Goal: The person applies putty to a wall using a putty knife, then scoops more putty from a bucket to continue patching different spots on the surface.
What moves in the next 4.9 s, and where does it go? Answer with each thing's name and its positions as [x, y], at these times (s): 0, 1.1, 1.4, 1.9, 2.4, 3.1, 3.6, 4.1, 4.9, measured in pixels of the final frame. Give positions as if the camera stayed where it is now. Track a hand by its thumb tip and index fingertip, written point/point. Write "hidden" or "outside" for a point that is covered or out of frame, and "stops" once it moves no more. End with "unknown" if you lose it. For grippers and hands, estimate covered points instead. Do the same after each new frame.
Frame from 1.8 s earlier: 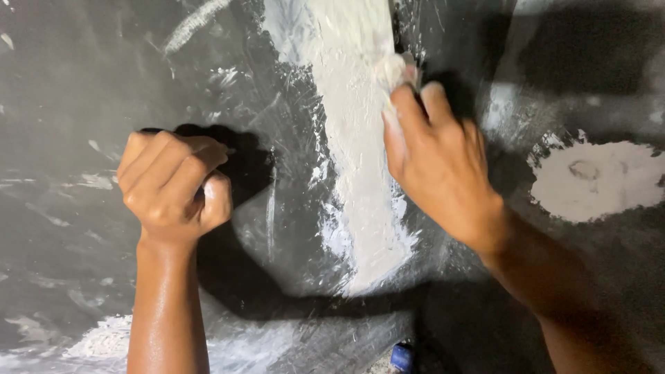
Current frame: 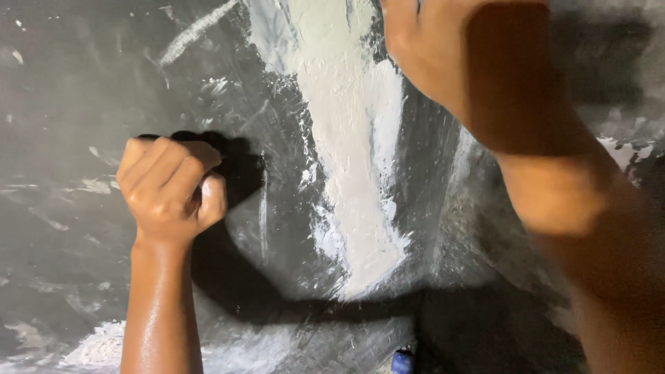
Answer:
putty knife coated in white putty: hidden hidden [371, 109] [371, 103] [371, 97] outside hidden hidden outside
left hand: [213, 168]/[210, 168] [207, 166]/[205, 169] [207, 169]/[205, 170] [203, 172]/[198, 173] [207, 165]/[205, 166] [205, 163]/[200, 161] [186, 114]/[173, 104] [167, 102]/[159, 91] [150, 98]/[145, 89]
right hand: outside outside [398, 159]/[404, 133] outside [402, 151]/[400, 118] outside outside outside outside

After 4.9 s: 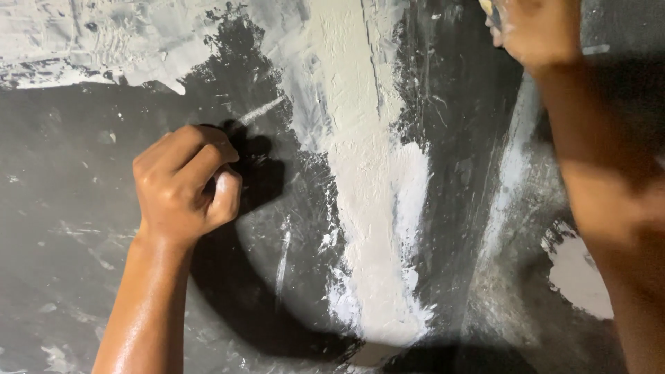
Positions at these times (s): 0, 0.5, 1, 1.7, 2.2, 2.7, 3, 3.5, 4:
putty knife coated in white putty: [488, 10] hidden hidden [402, 7] [390, 25] [413, 36] [354, 31] [345, 57] [383, 34]
left hand: [227, 170]/[225, 163] [229, 169]/[224, 163] [224, 170]/[221, 164] [224, 172]/[222, 167] [220, 171]/[221, 165] [220, 172]/[219, 168] [220, 174]/[219, 169] [214, 173]/[215, 169] [210, 177]/[211, 172]

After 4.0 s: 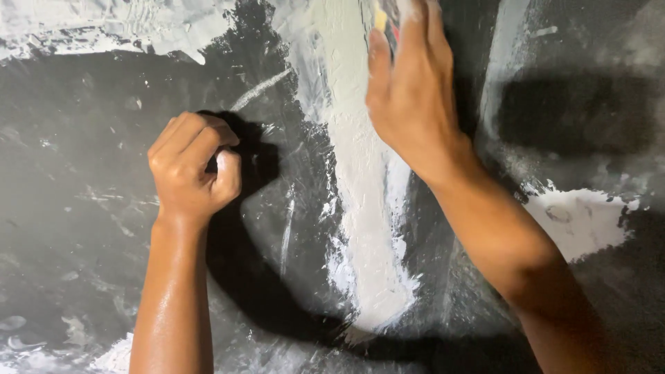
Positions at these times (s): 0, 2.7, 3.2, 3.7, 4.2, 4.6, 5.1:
putty knife coated in white putty: [387, 15] hidden outside [431, 21] [330, 10] [296, 7] [275, 14]
left hand: [226, 150]/[226, 145] [226, 162]/[225, 159] [222, 154]/[223, 149] [220, 156]/[221, 155] [216, 151]/[227, 147] [212, 152]/[224, 148] [213, 157]/[223, 153]

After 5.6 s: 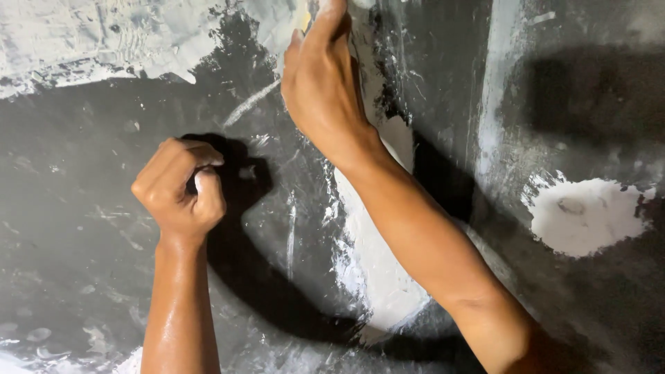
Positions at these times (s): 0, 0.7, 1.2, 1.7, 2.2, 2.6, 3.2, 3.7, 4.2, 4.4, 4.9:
putty knife coated in white putty: [308, 10] [197, 41] [291, 25] [287, 51] [247, 72] [368, 32] [394, 38] [364, 128] [395, 87] [362, 97] [362, 153]
left hand: [201, 167]/[213, 160] [206, 168]/[213, 163] [207, 176]/[216, 169] [210, 179]/[218, 173] [203, 180]/[212, 174] [207, 184]/[213, 173] [207, 186]/[214, 176] [206, 183]/[215, 175] [206, 183]/[213, 178] [207, 185]/[216, 177] [216, 182]/[223, 175]
right hand: [293, 38]/outside [221, 115]/[232, 60] [278, 87]/[301, 45] [275, 108]/[295, 62] [281, 140]/[288, 93] [361, 49]/[378, 10] [376, 53]/[387, 33] [389, 176]/[386, 146] [406, 124]/[405, 88] [380, 138]/[374, 106] [378, 190]/[373, 164]

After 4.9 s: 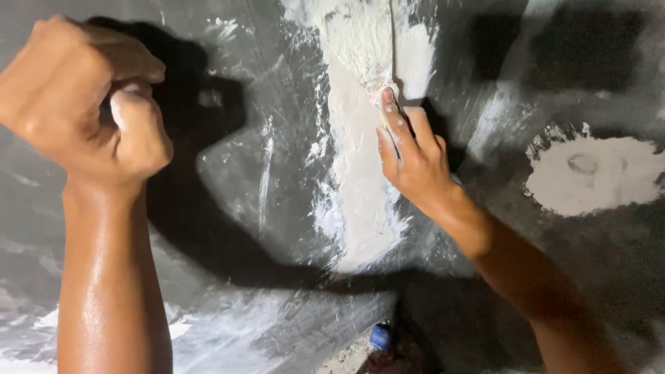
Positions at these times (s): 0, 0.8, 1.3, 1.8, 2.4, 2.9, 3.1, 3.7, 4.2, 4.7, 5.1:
putty knife coated in white putty: [372, 73] [361, 101] [397, 54] [429, 32] [379, 50] [422, 83] outside [386, 92] [422, 218] [404, 267] [317, 269]
left hand: [128, 94]/[141, 82] [134, 94]/[143, 84] [118, 94]/[126, 84] [113, 101]/[114, 89] [131, 100]/[135, 88] [131, 100]/[132, 96] [132, 104]/[130, 99] [135, 90]/[144, 78] [168, 158]/[182, 151] outside outside
right hand: [382, 130]/[388, 95] [369, 161]/[380, 123] [391, 113]/[418, 79] [422, 98]/[440, 77] [384, 109]/[417, 83] [449, 126]/[461, 117] [495, 33]/[501, 48] [392, 137]/[417, 122] [431, 250]/[429, 248] [416, 293]/[409, 287] [341, 298]/[343, 288]

